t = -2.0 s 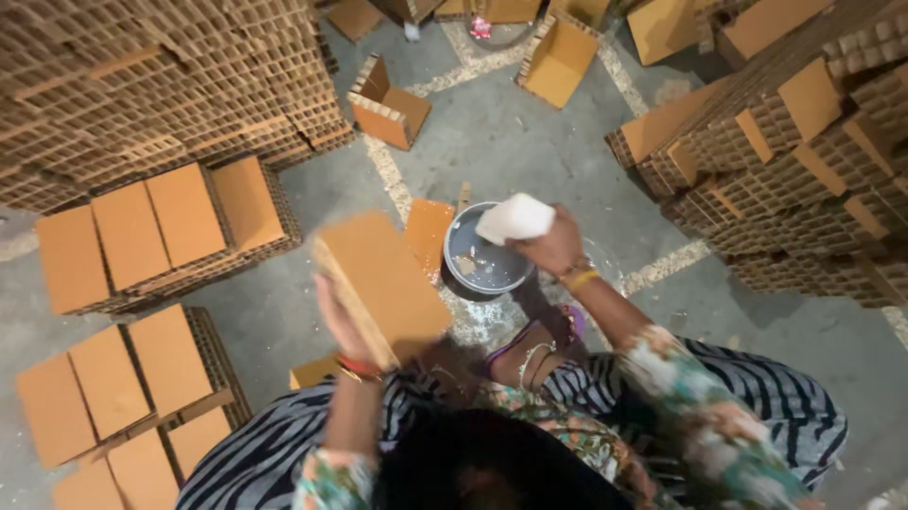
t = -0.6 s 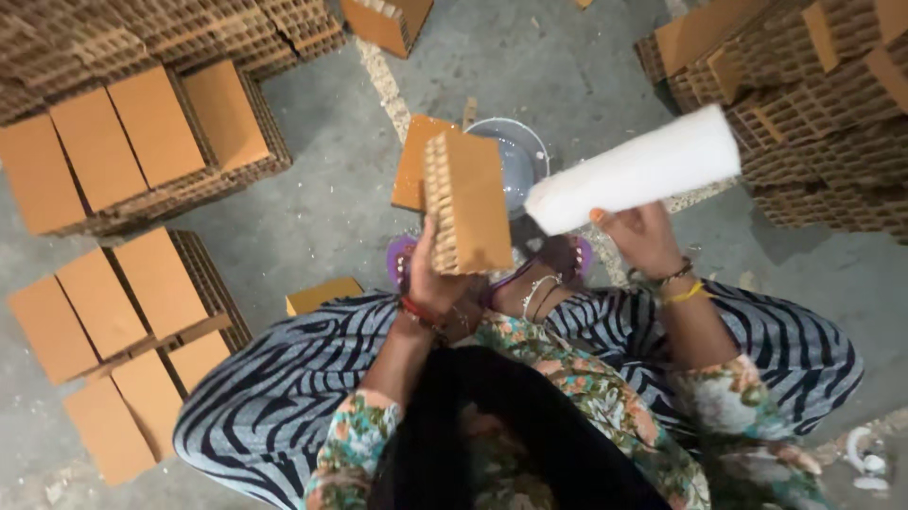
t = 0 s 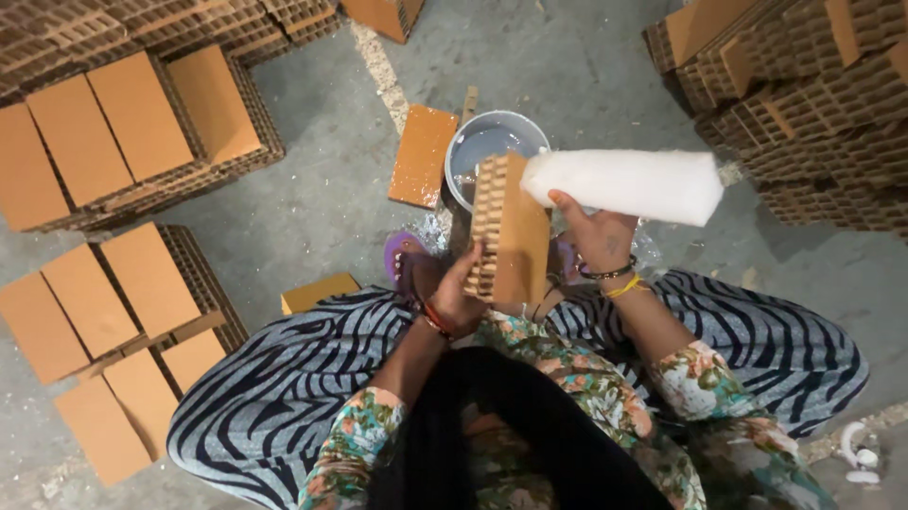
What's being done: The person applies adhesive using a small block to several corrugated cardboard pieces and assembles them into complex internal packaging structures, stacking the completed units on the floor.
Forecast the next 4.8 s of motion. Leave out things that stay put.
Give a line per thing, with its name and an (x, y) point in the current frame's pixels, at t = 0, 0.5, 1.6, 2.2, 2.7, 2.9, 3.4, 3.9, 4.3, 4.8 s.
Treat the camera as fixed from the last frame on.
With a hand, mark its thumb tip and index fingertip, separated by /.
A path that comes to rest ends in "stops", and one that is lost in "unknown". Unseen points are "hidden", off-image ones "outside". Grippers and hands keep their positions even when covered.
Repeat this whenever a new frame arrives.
white foam applicator block: (621, 186) (570, 286) (614, 202) (597, 225) (619, 216) (643, 206) (645, 194) (568, 242) (543, 221) (522, 244)
short honeycomb cardboard block: (508, 231) (495, 215) (492, 237) (470, 229) (520, 281) (527, 279) (497, 250) (426, 204) (418, 207) (504, 200)
left hand: (475, 246)/(502, 244) (460, 240)/(486, 235) (461, 246)/(487, 241) (434, 242)/(464, 238) (493, 276)/(510, 280) (497, 275)/(518, 272) (455, 256)/(490, 252) (385, 227)/(421, 208) (374, 233)/(417, 209) (466, 221)/(500, 208)
right hand: (553, 201)/(566, 184) (509, 291)/(510, 266) (538, 226)/(550, 199) (534, 232)/(552, 206) (548, 217)/(566, 194) (562, 212)/(577, 191) (566, 208)/(580, 184) (525, 279)/(531, 246) (532, 233)/(534, 218) (598, 195)/(590, 177)

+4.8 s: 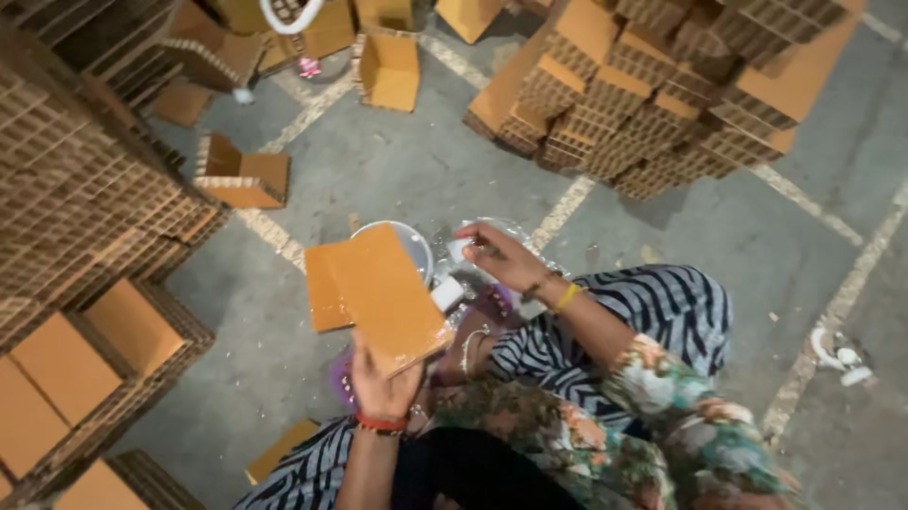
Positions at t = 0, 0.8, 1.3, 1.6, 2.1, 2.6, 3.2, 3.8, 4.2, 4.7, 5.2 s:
short honeycomb cardboard block: (390, 297) (598, 203) (636, 199) (682, 207) (506, 263) (382, 323) (318, 399) (319, 405) (318, 409) (289, 437) (358, 403)
long honeycomb cardboard strip: hidden outside outside (373, 239) (253, 434) (94, 448) (173, 397) (178, 409) (193, 401) (219, 335) (415, 305)
left hand: (362, 332)/(391, 305) (700, 24)/outside (539, 46)/outside (219, 339)/(207, 286) outside (268, 469)/(256, 424) (308, 437)/(264, 401) (312, 441)/(265, 404) (313, 434)/(270, 401) (282, 451)/(304, 392) (364, 425)/(348, 384)
right hand: (470, 256)/(461, 241) (616, 215)/(573, 199) (673, 221)/(620, 192) (710, 264)/(648, 205) (546, 307)/(478, 276) (426, 380)/(394, 325) (370, 439)/(351, 374) (371, 437)/(348, 377) (368, 442)/(344, 378) (417, 354)/(387, 315) (463, 338)/(401, 292)

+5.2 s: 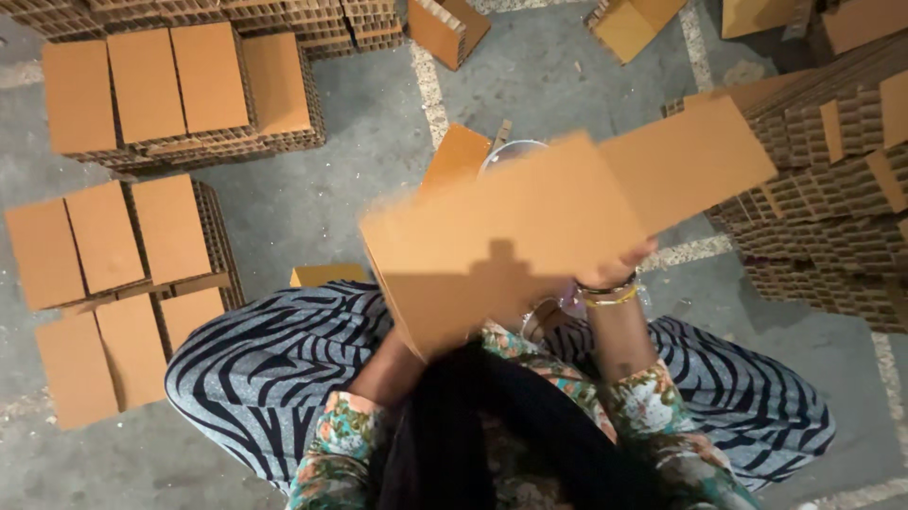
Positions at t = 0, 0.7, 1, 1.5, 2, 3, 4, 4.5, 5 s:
short honeycomb cardboard block: (504, 244) (138, 206) (158, 200) (116, 173) (240, 111) (267, 52) (302, 51) (305, 43) (303, 37)
short honeycomb cardboard block: (455, 159) hidden hidden hidden (497, 177) (475, 177) (506, 180) (493, 183) (493, 182)
long honeycomb cardboard strip: (624, 191) (332, 196) (329, 199) (294, 201) (345, 203) (357, 169) (377, 171) (374, 166) (373, 163)
left hand: (499, 264)/(497, 225) (299, 260)/(305, 198) (293, 261)/(305, 204) (242, 247)/(244, 176) (292, 209)/(318, 162) (417, 223)/(440, 183) (461, 231)/(456, 187) (449, 230)/(448, 186) (447, 229)/(445, 185)
right hand: (648, 245)/(606, 176) (440, 236)/(446, 214) (431, 214)/(436, 193) (430, 213)/(431, 188) (560, 246)/(560, 228) (551, 296)/(589, 178) (526, 261)/(548, 202) (517, 267)/(538, 207) (514, 267)/(538, 209)

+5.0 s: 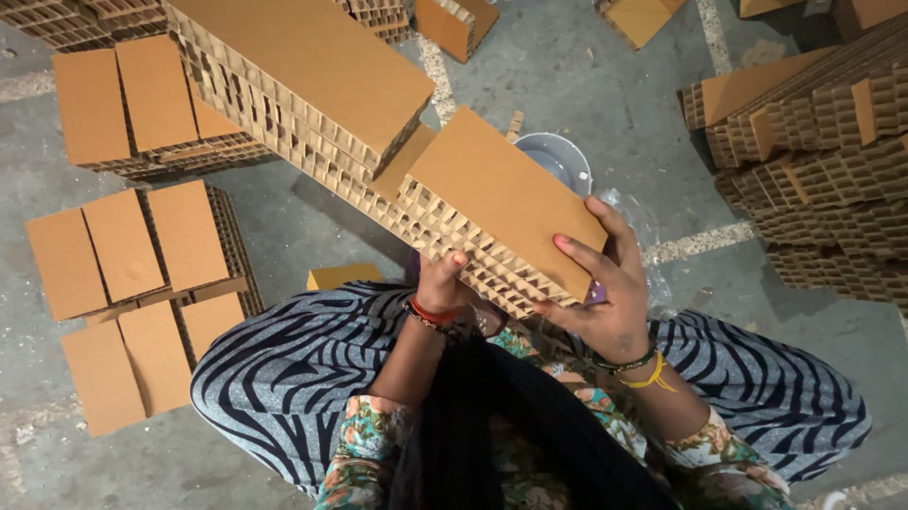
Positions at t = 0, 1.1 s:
short honeycomb cardboard block: (301, 71) (566, 71)
short honeycomb cardboard block: (505, 208) (470, 252)
long honeycomb cardboard strip: (379, 195) (528, 154)
left hand: (458, 258)/(454, 208) (410, 327)/(428, 253)
right hand: (532, 304)/(556, 244) (547, 188)/(496, 156)

